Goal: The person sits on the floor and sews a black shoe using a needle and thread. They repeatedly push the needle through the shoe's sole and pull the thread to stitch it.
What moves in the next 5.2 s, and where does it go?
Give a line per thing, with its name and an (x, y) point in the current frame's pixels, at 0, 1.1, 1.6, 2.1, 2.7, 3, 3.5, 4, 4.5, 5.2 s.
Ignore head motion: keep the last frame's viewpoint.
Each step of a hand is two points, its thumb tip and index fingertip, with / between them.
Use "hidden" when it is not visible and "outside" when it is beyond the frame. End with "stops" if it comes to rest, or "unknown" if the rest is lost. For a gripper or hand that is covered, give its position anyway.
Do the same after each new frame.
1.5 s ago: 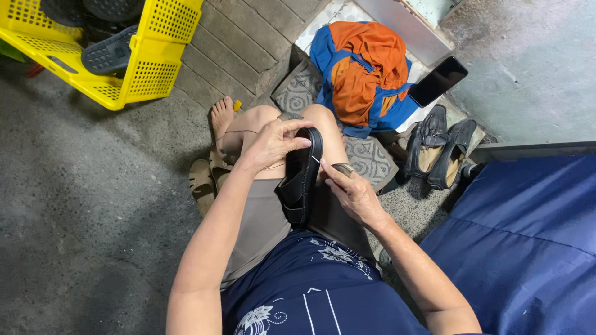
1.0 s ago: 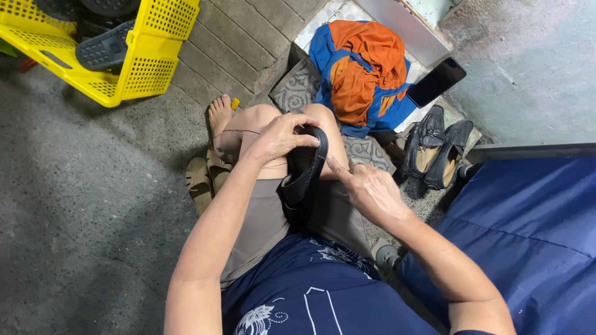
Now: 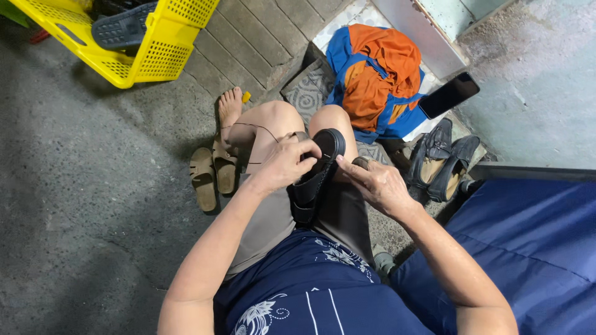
wooden-handled stitching awl: (348, 167) (347, 166) (355, 168) (355, 167) (352, 164) (356, 168) (371, 180) (367, 159) (354, 155) (356, 162)
dark sewing thread: (260, 128) (309, 154) (267, 158) (342, 163) (285, 152) (281, 148) (279, 149) (278, 151) (293, 123) (287, 139)
left hand: (316, 161)/(320, 155) (312, 151)/(318, 146) (332, 159)/(326, 150) (298, 136)/(303, 132) (327, 169)/(322, 168) (317, 159)/(318, 159) (316, 157)/(315, 155) (313, 160)/(322, 140) (279, 118)/(282, 121) (313, 158)/(311, 164)
right hand: (352, 178)/(338, 161) (350, 180)/(335, 159) (366, 184)/(342, 162) (338, 176)/(346, 149) (342, 146)/(341, 154) (353, 152)/(351, 150) (365, 155)/(361, 154) (339, 166)/(353, 132) (330, 155)/(336, 156) (335, 165)/(338, 165)

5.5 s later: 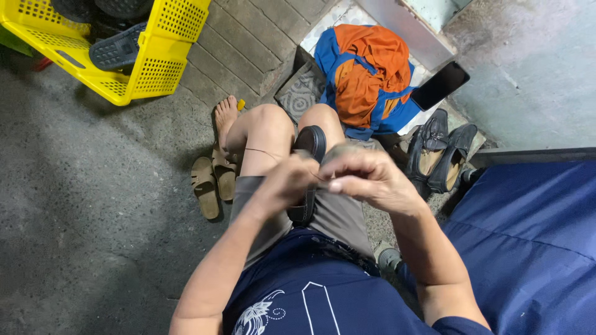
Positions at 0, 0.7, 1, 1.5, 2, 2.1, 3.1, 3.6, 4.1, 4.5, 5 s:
wooden-handled stitching awl: (350, 177) (336, 167) (336, 165) (343, 164) (336, 156) (336, 155) (342, 159) (384, 155) (344, 156) (336, 157) (346, 167)
dark sewing thread: (272, 154) (275, 158) (275, 158) (275, 158) (275, 158) (275, 158) (260, 156) (269, 153) (331, 153) (269, 149) (265, 146)
left hand: (316, 176)/(318, 178) (297, 133)/(300, 114) (317, 139)/(321, 125) (324, 139)/(324, 126) (325, 137)/(325, 127) (326, 137)/(326, 127) (313, 151)/(316, 146) (328, 149)/(324, 143) (286, 128)/(298, 117) (318, 164)/(311, 155) (306, 154)/(308, 156)
right hand: (323, 187)/(316, 175) (334, 180)/(328, 161) (334, 178)/(328, 159) (355, 176)/(332, 154) (344, 167)/(323, 149) (344, 167)/(323, 149) (348, 169)/(330, 153) (388, 160)/(366, 139) (328, 161)/(330, 148) (322, 150)/(313, 149) (337, 151)/(332, 145)

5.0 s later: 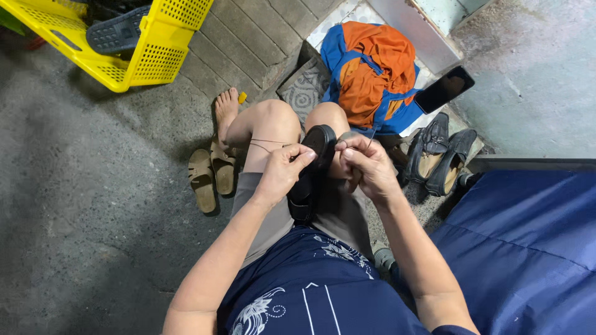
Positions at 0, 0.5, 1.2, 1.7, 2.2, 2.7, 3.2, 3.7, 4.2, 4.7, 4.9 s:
wooden-handled stitching awl: (353, 167) (371, 172) (351, 148) (351, 147) (351, 150) (373, 158) (356, 164) (343, 164) (347, 161) (352, 160) (353, 160)
dark sewing thread: (271, 142) (269, 143) (270, 146) (288, 121) (274, 138) (287, 155) (273, 150) (263, 134) stops
left hand: (312, 152)/(313, 155) (313, 154)/(313, 150) (306, 154)/(320, 138) (273, 116)/(274, 117) (317, 155)/(313, 160) (264, 149)/(246, 130) (114, 160)/(87, 143) (323, 135)/(329, 122) (327, 137)/(328, 125) stops
right hand: (345, 152)/(340, 145) (364, 152)/(361, 155) (329, 155)/(334, 138) (329, 149)/(333, 149) (327, 150)/(332, 150) (347, 162)/(345, 160) (350, 169)/(353, 150) (346, 175)/(342, 158) (352, 172)/(340, 151) (359, 170)/(344, 149) (360, 173)/(343, 152)

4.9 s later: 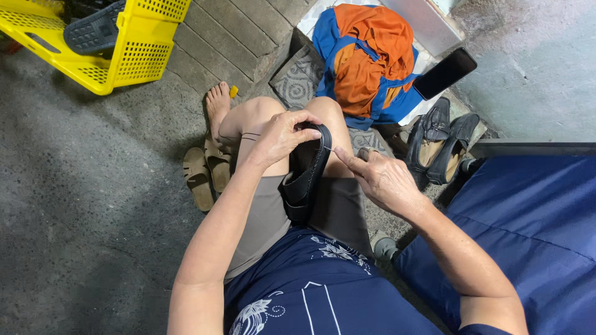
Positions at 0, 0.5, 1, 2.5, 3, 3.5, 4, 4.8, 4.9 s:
black leather sandal: (305, 173) (305, 174) (310, 178) (319, 172) (314, 179) (314, 179) (306, 178) stops
wooden-handled stitching awl: (347, 158) (345, 155) (352, 164) (359, 168) (349, 166) (394, 159) (350, 162) (353, 170) (349, 173)
dark sewing thread: (250, 136) (250, 136) (250, 136) (274, 151) (261, 147) (259, 147) (334, 155) (265, 147) (263, 147)
left hand: (322, 136)/(323, 123) (325, 133)/(323, 124) (321, 143)/(316, 131) (320, 198)/(320, 199) (315, 158)/(319, 151) (333, 155)/(328, 147) (302, 148)/(298, 140) (308, 158)/(309, 160) (311, 159)/(311, 158)
right hand: (355, 171)/(336, 151) (357, 162)/(332, 147) (353, 174)/(341, 159) (363, 178)/(346, 162) (354, 176)/(336, 160) (397, 164)/(376, 136) (326, 167)/(331, 151) (345, 152)/(341, 149) (336, 162)/(332, 152)

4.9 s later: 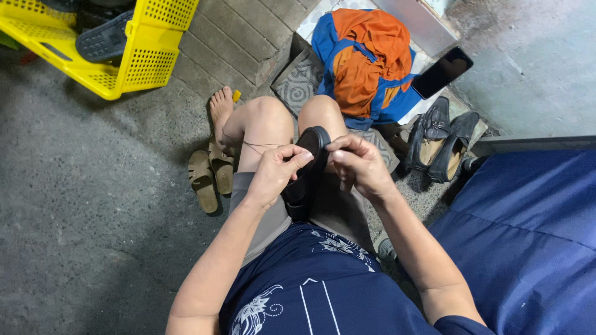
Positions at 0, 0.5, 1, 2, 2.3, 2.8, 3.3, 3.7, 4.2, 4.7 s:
wooden-handled stitching awl: (347, 167) (423, 167) (342, 146) (343, 142) (348, 144) (368, 145) (339, 161) (343, 158) (346, 151) (338, 152)
dark sewing thread: (264, 144) (306, 151) (264, 144) (267, 138) (267, 138) (266, 157) (253, 141) stops
left hand: (310, 154)/(311, 154) (297, 153)/(295, 150) (297, 156)/(308, 138) (310, 151)/(309, 156) (305, 150)/(301, 153) (87, 168)/(80, 164) (314, 137)/(319, 123) (319, 137)/(321, 122) (323, 139)/(323, 125) (322, 140)/(325, 129)
right hand: (334, 156)/(331, 147) (445, 114)/(447, 116) (323, 160)/(327, 134) (319, 146)/(322, 148) (325, 152)/(327, 152) (353, 149)/(356, 131) (340, 173)/(335, 153) (351, 170)/(335, 149) (360, 158)/(338, 150) (348, 160)/(325, 151)

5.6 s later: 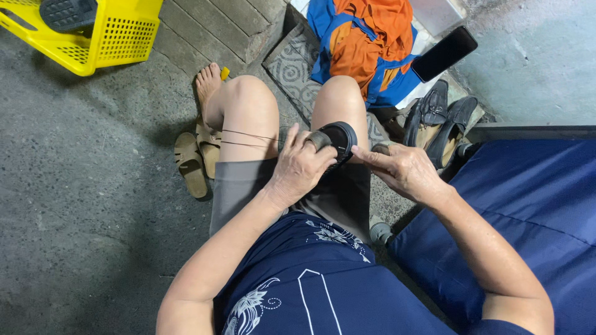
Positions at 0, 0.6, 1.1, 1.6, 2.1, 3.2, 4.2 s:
black leather sandal: (326, 154) (313, 158) (313, 159) (317, 159) (310, 156) (311, 154) (307, 160)
wooden-handled stitching awl: (365, 155) (349, 165) (349, 165) (350, 165) (366, 170) (347, 172) (413, 190)
dark sewing thread: (251, 139) (258, 135) (259, 137) (257, 137) (252, 133) (250, 139) (313, 163)
left hand: (339, 158)/(334, 151) (335, 194)/(339, 194) (311, 168)/(310, 157) (320, 162)/(314, 153) (307, 148)/(310, 148) (319, 166)/(307, 154) (296, 165)/(293, 162)
right hand: (373, 169)/(356, 151) (357, 177)/(337, 161) (357, 179)/(337, 161) (362, 183)/(338, 163) (359, 182)/(349, 144) (348, 148)/(342, 152) (419, 146)/(398, 139)

